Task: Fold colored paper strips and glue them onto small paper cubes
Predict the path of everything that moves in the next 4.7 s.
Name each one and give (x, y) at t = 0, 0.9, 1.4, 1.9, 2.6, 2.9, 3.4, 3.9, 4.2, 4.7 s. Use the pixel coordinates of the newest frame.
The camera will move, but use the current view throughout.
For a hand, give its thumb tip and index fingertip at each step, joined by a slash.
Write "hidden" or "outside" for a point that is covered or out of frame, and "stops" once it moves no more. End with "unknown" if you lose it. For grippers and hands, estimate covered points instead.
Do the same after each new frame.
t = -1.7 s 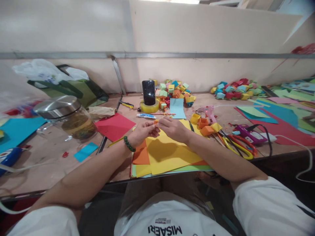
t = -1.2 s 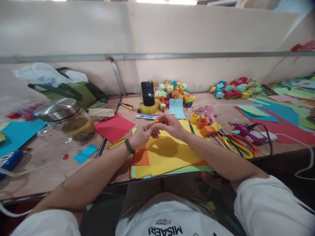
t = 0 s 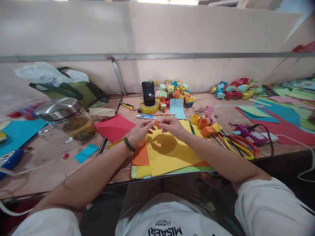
left hand: (158, 122)/(158, 126) (163, 127)/(163, 126) (163, 129)/(162, 131) (161, 129)/(161, 130) (161, 129)/(159, 132) (159, 124)/(159, 129) (161, 125)/(161, 129) (158, 122)/(159, 124) (160, 126)/(160, 124) (157, 123)/(158, 125)
right hand: (155, 126)/(159, 125) (157, 124)/(159, 128) (156, 123)/(160, 128) (157, 126)/(155, 126) (158, 128)/(159, 132) (160, 127)/(157, 129) (156, 124)/(159, 127) (161, 121)/(156, 122) (159, 124)/(157, 124) (160, 121)/(161, 123)

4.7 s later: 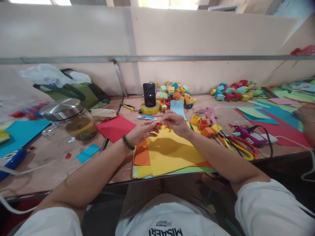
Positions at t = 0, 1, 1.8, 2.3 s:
left hand: (158, 123)/(159, 125) (155, 119)/(157, 118) (152, 122)/(144, 128) (151, 120)/(140, 127)
right hand: (161, 122)/(161, 123) (166, 119)/(163, 121) (160, 129)/(168, 129) (193, 180)/(197, 172)

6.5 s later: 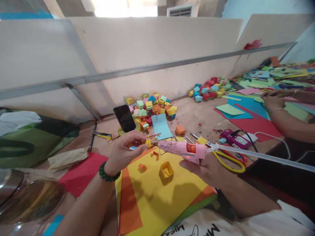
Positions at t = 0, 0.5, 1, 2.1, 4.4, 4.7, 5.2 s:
pink hot glue gun: (185, 149) (185, 149) (184, 149) (182, 140) (187, 137) (190, 130) (196, 120)
right hand: (179, 162)/(170, 149) (177, 162)/(167, 147) (177, 162)/(165, 148) (178, 153)/(173, 152) (180, 147)/(175, 142) (187, 137)/(186, 140) (191, 122)/(197, 128)

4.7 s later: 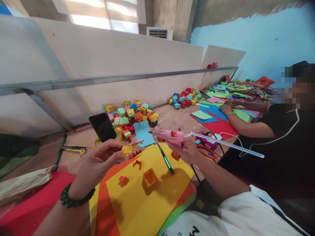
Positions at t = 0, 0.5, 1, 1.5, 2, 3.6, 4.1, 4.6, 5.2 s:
yellow folded paper strip: (127, 151) (126, 151) (127, 150) (128, 150) (144, 161) (143, 164) (147, 173) (148, 174) (150, 174)
pink hot glue gun: (170, 136) (175, 126) (174, 129) stops
wooden skewer: hidden hidden hidden hidden (181, 159) (181, 153) (227, 182) (199, 158) (174, 167)
left hand: (127, 151)/(123, 149) (125, 151)/(125, 148) (124, 150)/(124, 148) (128, 150)/(126, 148) (143, 154)/(142, 157) (144, 170)/(141, 161) (147, 174)/(146, 171) (148, 176)/(145, 175) (150, 176)/(146, 177)
right hand: (167, 142)/(167, 145) (172, 128)/(177, 133) (174, 134)/(179, 136) (170, 150)/(172, 152) (148, 169)/(147, 171) (190, 160)/(189, 154) (218, 169)/(223, 183) (182, 161)/(176, 173) (161, 168)/(160, 177)

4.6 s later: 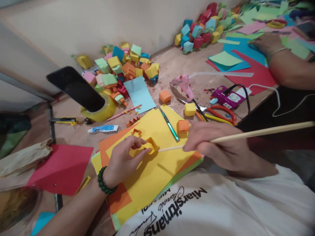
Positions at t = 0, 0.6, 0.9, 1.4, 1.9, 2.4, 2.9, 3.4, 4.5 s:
open yellow paper cube: (152, 146) (151, 145) (152, 145) (151, 145) (152, 144) (153, 145) (152, 144) (151, 143) (144, 145)
wooden skewer: (231, 138) (178, 144) (183, 141) (172, 152) (178, 134) (182, 132) (178, 138) (216, 139) (161, 158)
left hand: (146, 148)/(142, 147) (148, 148)/(144, 150) (146, 147)/(145, 150) (147, 148)/(147, 151) (147, 149)/(147, 152) (148, 149)/(147, 152) (151, 153)/(151, 145) (147, 146)/(149, 146) (143, 155)/(141, 137)
right hand: (196, 146)/(182, 155) (160, 147)/(160, 152) (163, 146)/(163, 151) (156, 152)/(158, 156) (160, 142)/(166, 149) (161, 139)/(167, 148) (160, 142)/(164, 149) (184, 135)/(182, 145) (153, 151)/(146, 130)

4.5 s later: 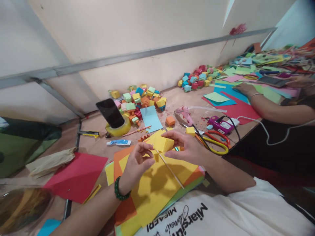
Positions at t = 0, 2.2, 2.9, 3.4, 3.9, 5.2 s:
pink hot glue gun: (184, 115) hidden (192, 119) (172, 145) (169, 145) (168, 146)
open yellow paper cube: (154, 156) (136, 144) (131, 143) stops
left hand: (156, 159)/(153, 148) (146, 148)/(145, 143) (141, 145)/(139, 143) (140, 145)/(139, 139) (140, 147)/(138, 141) (142, 149)/(140, 142)

